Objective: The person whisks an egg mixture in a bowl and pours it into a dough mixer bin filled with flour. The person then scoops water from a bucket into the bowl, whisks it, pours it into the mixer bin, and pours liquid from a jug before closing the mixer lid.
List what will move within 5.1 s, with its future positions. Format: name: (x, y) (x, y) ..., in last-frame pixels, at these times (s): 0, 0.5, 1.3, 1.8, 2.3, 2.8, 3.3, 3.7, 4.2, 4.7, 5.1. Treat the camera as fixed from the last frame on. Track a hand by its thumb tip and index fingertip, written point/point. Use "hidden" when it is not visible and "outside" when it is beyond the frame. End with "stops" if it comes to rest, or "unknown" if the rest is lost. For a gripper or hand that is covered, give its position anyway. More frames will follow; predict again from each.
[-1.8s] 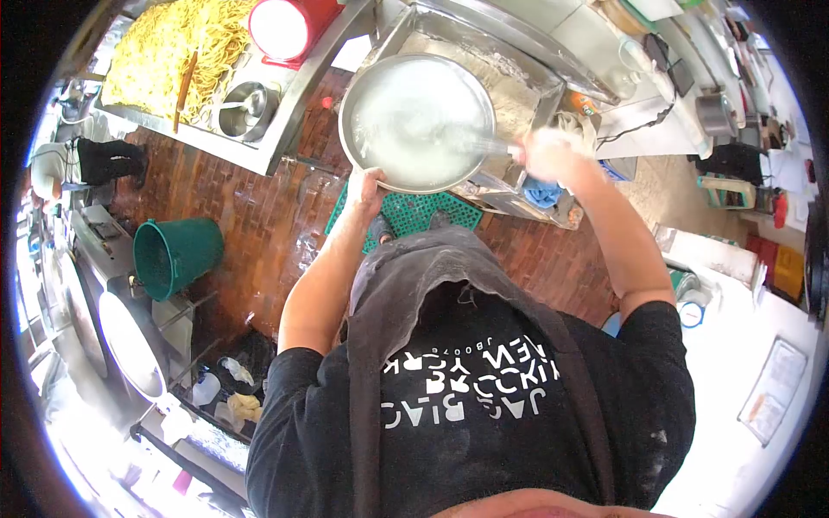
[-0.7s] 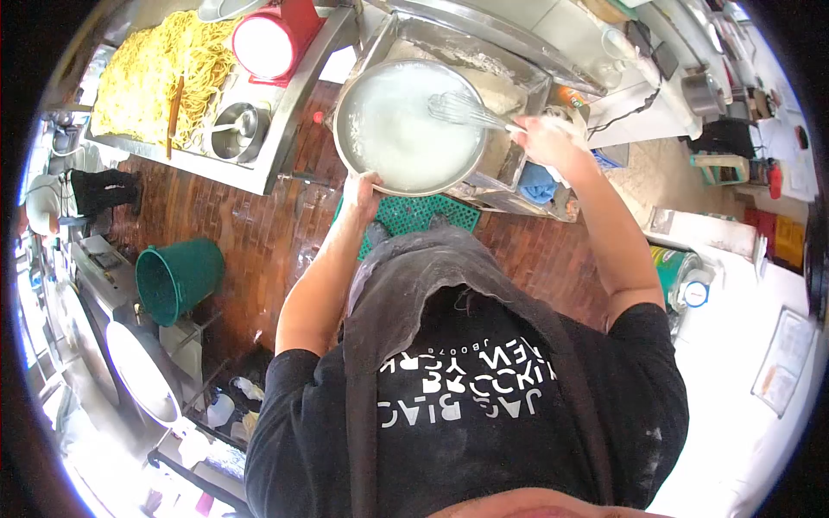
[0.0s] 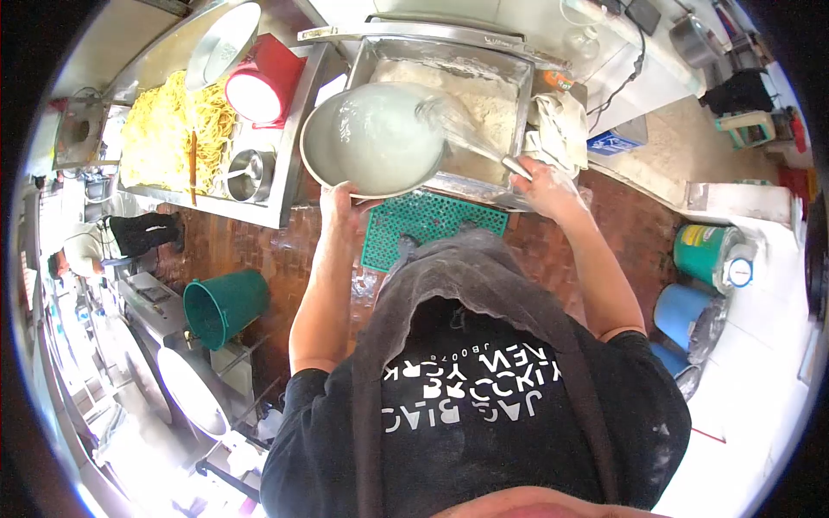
steel mixing bowl: (374, 140) (371, 138) (388, 124) (382, 111) (403, 111) (360, 113) (280, 230) (244, 380) (286, 442) (278, 440) (278, 402)
metal whisk: (475, 140) (410, 138) (447, 126) (461, 110) (499, 156) (497, 165) (320, 230) (241, 385) (295, 440) (277, 433) (282, 397)
pink plastic cup: (246, 507) (246, 507) (246, 507) (246, 507) (246, 507) (246, 507) (246, 507) (246, 507) (246, 507) (243, 508) (165, 410)
left hand: (359, 187)/(351, 169) (360, 184)/(349, 162) (377, 165)/(359, 142) (362, 152)/(331, 131) (354, 161)/(341, 121) (347, 181)/(314, 149) (302, 281)/(287, 270) (270, 395)/(266, 392) (301, 435)/(296, 433) (277, 429)/(272, 425) (285, 396)/(282, 391)
right hand: (514, 177)/(519, 165) (439, 145)/(442, 139) (479, 151)/(473, 140) (484, 136)/(487, 133) (531, 197)/(537, 184) (520, 209)/(527, 194) (364, 247)/(358, 228) (255, 387)/(251, 381) (231, 475)/(220, 480) (234, 509)/(234, 511) (165, 411)/(161, 411)

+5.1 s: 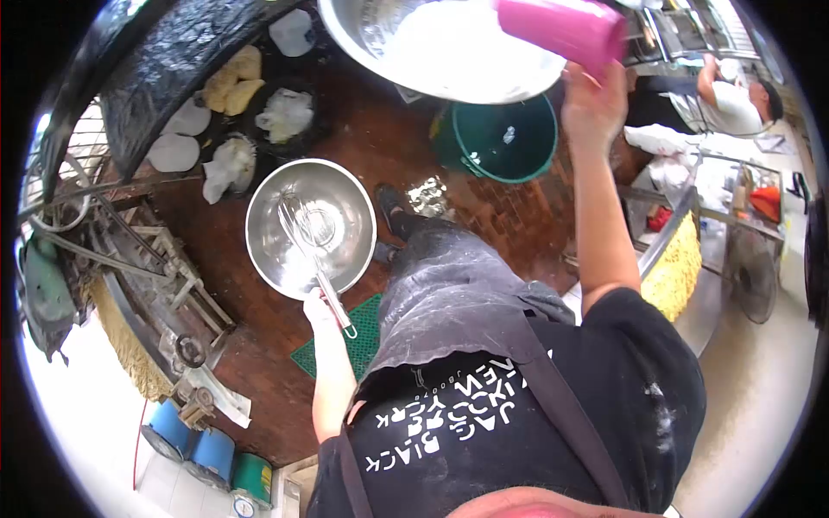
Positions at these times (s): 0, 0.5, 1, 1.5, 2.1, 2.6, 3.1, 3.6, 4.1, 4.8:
steel mixing bowl: (311, 229) (415, 199) (417, 200) (412, 177) (411, 155) (408, 153) (398, 161) (404, 161) (409, 146) (396, 154)
metal whisk: (316, 265) (410, 224) (416, 222) (412, 201) (412, 177) (408, 176) (398, 184) (404, 183) (408, 170) (397, 178)
pink plastic cup: (560, 28) (506, 146) (491, 140) (476, 134) (466, 156) (494, 157) (493, 155) (473, 136) (468, 149) (504, 155)
left hand: (317, 287)/(326, 286) (405, 253)/(405, 253) (416, 245)/(414, 242) (411, 223)/(404, 216) (407, 198)/(397, 188) (405, 196)/(398, 187) (396, 204)/(389, 200) (402, 202)/(393, 193) (403, 187)/(395, 176) (393, 195)/(386, 187)
right hand: (569, 62)/(584, 51) (510, 151)/(511, 149) (467, 152)/(467, 153) (480, 147)/(484, 140) (467, 158)/(472, 149) (481, 149)/(484, 145) (472, 157)/(472, 156) (474, 149)/(478, 142) (467, 155)/(472, 142) (486, 154)/(493, 144)

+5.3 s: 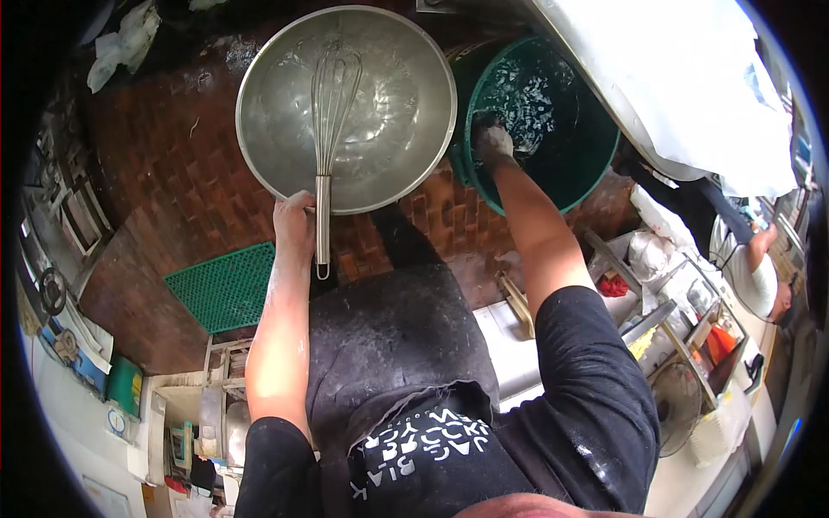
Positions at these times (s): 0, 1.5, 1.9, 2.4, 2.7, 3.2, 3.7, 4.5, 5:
steel mixing bowl: (346, 110) hidden hidden hidden hidden (310, 513) outside outside outside
metal whisk: (325, 158) hidden hidden hidden hidden outside outside (291, 517) outside

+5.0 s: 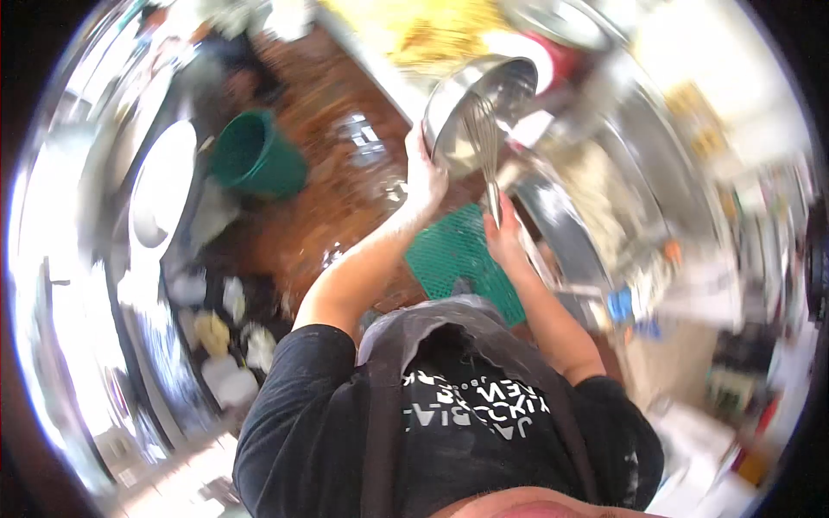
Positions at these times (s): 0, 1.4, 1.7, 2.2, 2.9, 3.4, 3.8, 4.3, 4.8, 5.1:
steel mixing bowl: (477, 113) (174, 384) (164, 367) (153, 351) hidden hidden hidden hidden hidden hidden
metal whisk: (488, 158) (139, 382) (145, 352) (185, 267) (173, 366) stops
pink plastic cup: (103, 381) (103, 381) (103, 353) (142, 285) (164, 352) stops
steel mixing bowl: hidden (129, 397) (130, 371) (157, 298) (160, 357) stops
white plastic jug: (138, 288) (138, 288) (138, 288) (138, 288) (138, 288) (138, 288) (145, 295) (205, 257) (414, 177) (539, 152)
left hand: (437, 157)/(419, 120) (191, 387)/(195, 389) (176, 374)/(177, 376) (167, 352)/(170, 346) (166, 297)/(170, 295) (125, 296)/(124, 297) (136, 304)/(138, 302) (191, 254)/(192, 262) (399, 153)/(398, 169) (584, 132)/(561, 137)
right hand: (489, 214)/(503, 188) (115, 362)/(118, 363) (112, 328)/(114, 327) (140, 263)/(142, 257) (153, 290)/(153, 287) (281, 189)/(282, 187) (305, 238)/(304, 235) (363, 291)/(370, 285) (481, 314)/(486, 311) (543, 316)/(549, 313)

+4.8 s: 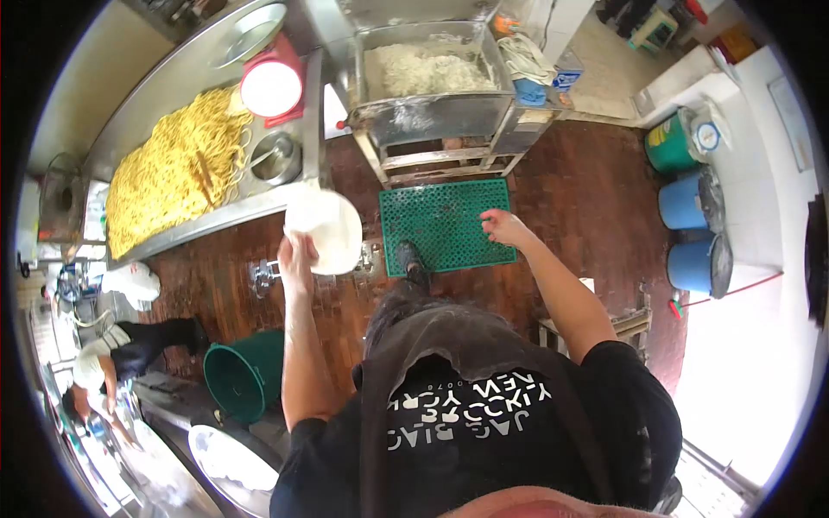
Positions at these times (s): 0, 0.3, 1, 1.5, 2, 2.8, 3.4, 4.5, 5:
white plastic jug: (324, 231) (353, 104) (363, 71) (357, 68) (338, 66) (404, 338) (358, 487) outside outside
steel mixer lid: (417, 8) (417, 8) (417, 8) outside (401, 12) (424, 62) hidden hidden hidden
left hand: (294, 234)/(309, 241) (351, 55)/(347, 79) (390, 42)/(395, 47) (418, 41)/(409, 46) (390, 28)/(386, 35) (372, 349)/(379, 346) (372, 478)/(372, 479) outside outside
right hand: (482, 225)/(481, 220) (507, 166)/(507, 160) outside outside (405, 8)/(399, 3) (411, 48)/(417, 45) (332, 296)/(320, 294) (316, 476)/(312, 472) (319, 477)/(313, 470)

